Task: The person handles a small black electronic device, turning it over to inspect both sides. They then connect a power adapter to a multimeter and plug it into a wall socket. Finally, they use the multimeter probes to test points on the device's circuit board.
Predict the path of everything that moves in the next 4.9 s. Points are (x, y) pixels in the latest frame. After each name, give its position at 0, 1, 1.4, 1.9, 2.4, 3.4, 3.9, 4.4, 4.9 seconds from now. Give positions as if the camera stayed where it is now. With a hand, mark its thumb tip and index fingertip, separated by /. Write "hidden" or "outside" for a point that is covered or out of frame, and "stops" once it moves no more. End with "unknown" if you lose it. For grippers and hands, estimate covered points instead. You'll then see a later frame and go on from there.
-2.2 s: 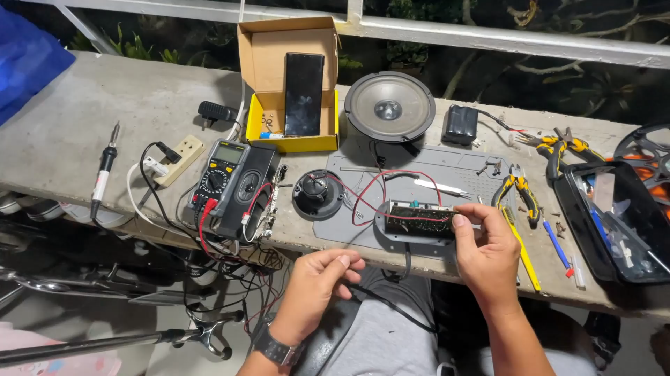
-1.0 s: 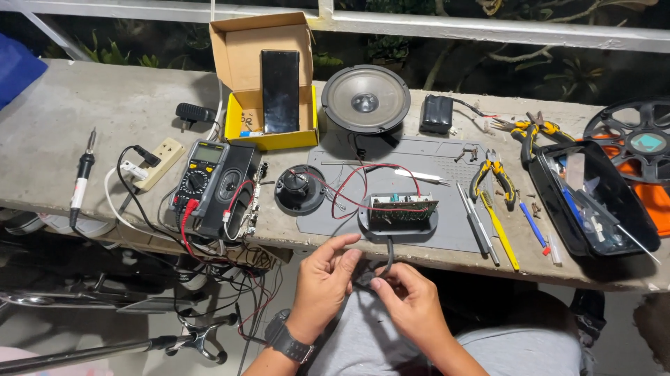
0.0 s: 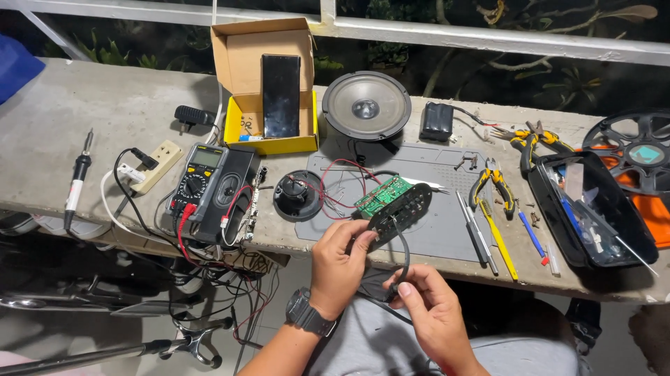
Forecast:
black oval amplifier module with green circuit board: (396, 209) (411, 221) (410, 220) (409, 226) stops
black power cord: (385, 296) (374, 267) (374, 267) (374, 267) (362, 285) (386, 316) (411, 329) (357, 302) (351, 293)
silver tweezers: (427, 185) (421, 177) (435, 164) (453, 173) stops
left hand: (368, 231)/(371, 228) (371, 214)/(377, 203) (369, 214)/(375, 203) (360, 229)/(358, 212) (346, 288)/(348, 288) (421, 338)/(444, 335) (407, 341)/(411, 321) (334, 301)/(345, 296) (302, 289)/(326, 273)
right hand: (403, 285)/(395, 277) (443, 185)/(437, 178) (446, 174)/(449, 169) (471, 249)/(465, 245) (362, 322)/(359, 299) (435, 306)/(426, 328) (432, 306)/(435, 289) (373, 322)/(369, 308) (360, 327)/(353, 311)

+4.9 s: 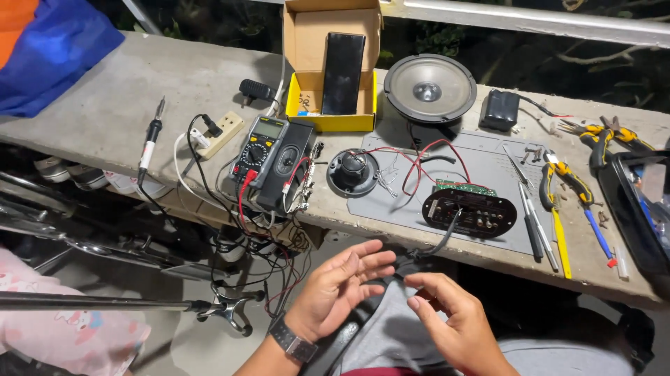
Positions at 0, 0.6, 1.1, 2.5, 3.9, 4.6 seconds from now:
black power cord: (405, 267) (398, 276) (406, 279) (372, 327) (407, 247) (411, 247)
left hand: (359, 256)/(380, 246) (392, 281)/(445, 302) (374, 275)/(387, 280) (335, 284)/(334, 289) (206, 99)/(204, 108) (214, 104)/(209, 110)
right hand: (412, 300)/(406, 285) (429, 291)/(423, 289) (436, 294)/(437, 287) (437, 322)/(428, 315) (377, 299)/(372, 308) (372, 301)/(371, 308)

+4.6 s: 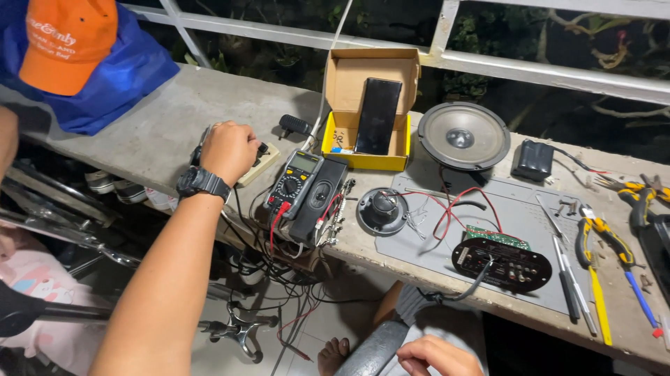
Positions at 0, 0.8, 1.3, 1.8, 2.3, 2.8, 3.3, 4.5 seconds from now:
black power cord: (439, 298) (439, 298) (436, 297) (440, 296) (456, 299) stops
left hand: (256, 141)/(251, 145) (258, 140)/(253, 149) (259, 143)/(256, 149) (264, 143)/(259, 148) (265, 142)/(258, 147) (294, 162)/(292, 159) (440, 266)/(428, 285) (454, 277)/(454, 262)
right hand: (399, 354)/(398, 361) (400, 353)/(398, 362) (397, 358)/(397, 363) (406, 359)/(405, 360) (420, 357)/(420, 357) (484, 360)/(480, 355) (544, 328)/(538, 320) (537, 315)/(533, 311)

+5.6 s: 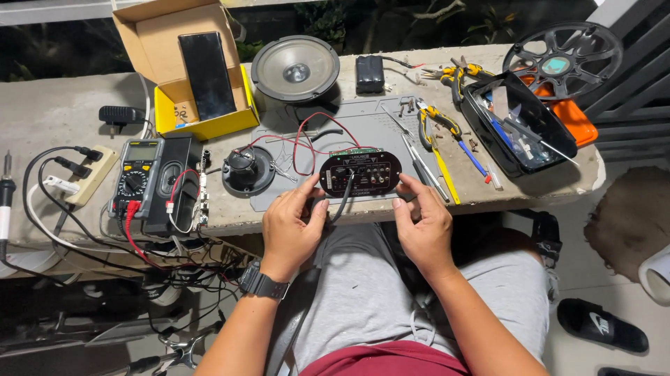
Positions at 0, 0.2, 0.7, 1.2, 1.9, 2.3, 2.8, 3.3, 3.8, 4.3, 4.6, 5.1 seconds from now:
right hand: (400, 200)/(402, 178) (402, 197)/(399, 180) (382, 170)/(384, 168) (387, 172)/(383, 167) (385, 172)/(382, 168) (384, 170)/(385, 169) (388, 172)/(384, 169) (380, 170)/(379, 170) (382, 172)/(379, 170) (378, 172)/(377, 169) (375, 170)/(372, 169) (373, 171)/(371, 170)

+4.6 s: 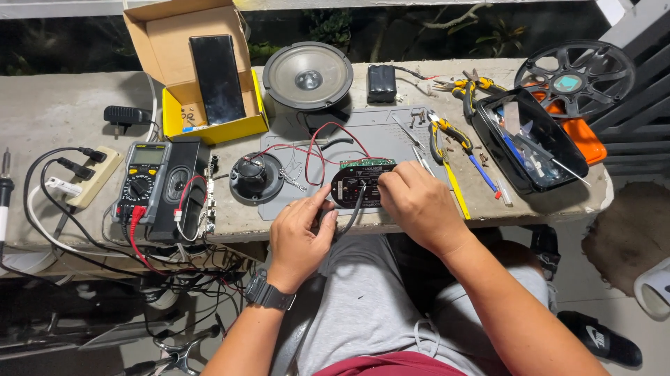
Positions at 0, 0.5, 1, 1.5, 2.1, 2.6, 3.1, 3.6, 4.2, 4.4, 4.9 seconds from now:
left hand: (334, 211)/(331, 185) (334, 212)/(332, 185) (334, 212)/(332, 185) (333, 212)/(331, 186) (333, 212)/(331, 186) (333, 212)/(332, 185) (333, 212)/(331, 185) (333, 212)/(331, 186) (333, 212)/(331, 186) (336, 213)/(331, 187) (351, 226)/(330, 187)
right hand: (386, 184)/(383, 183) (384, 185)/(382, 184) (404, 182)/(398, 178) (390, 186)/(390, 185) (392, 186)/(391, 184) (387, 189)/(387, 185) (387, 187)/(384, 184) (392, 186)/(391, 185) (391, 186)/(390, 185) (384, 188)/(384, 186) (391, 187)/(390, 184)

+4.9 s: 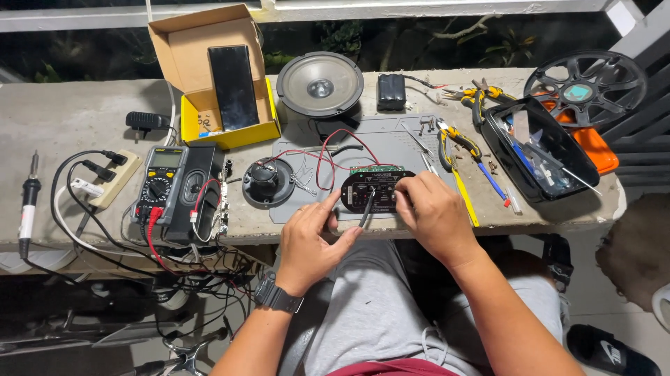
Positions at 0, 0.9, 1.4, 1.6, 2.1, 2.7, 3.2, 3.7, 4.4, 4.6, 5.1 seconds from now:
black power cord: (362, 222) (362, 222) (362, 222) (362, 222) (350, 224) (346, 215) (358, 227) stops
left hand: (360, 229)/(340, 191) (362, 233)/(339, 192) (373, 241)/(336, 192) (372, 243)/(336, 192) (352, 230)/(336, 191) (343, 221)/(339, 191) (350, 238)/(340, 192) (351, 238)/(340, 192) (349, 237)/(339, 192) (349, 237)/(339, 191) (356, 236)/(340, 190)
right hand: (400, 192)/(399, 189) (424, 216)/(407, 189) (421, 219)/(404, 196) (421, 219)/(404, 196) (420, 216)/(405, 195) (421, 218)/(406, 195) (421, 218)/(405, 195) (421, 217)/(405, 195) (422, 217)/(408, 197) (421, 218)/(408, 199) (381, 244)/(382, 220)

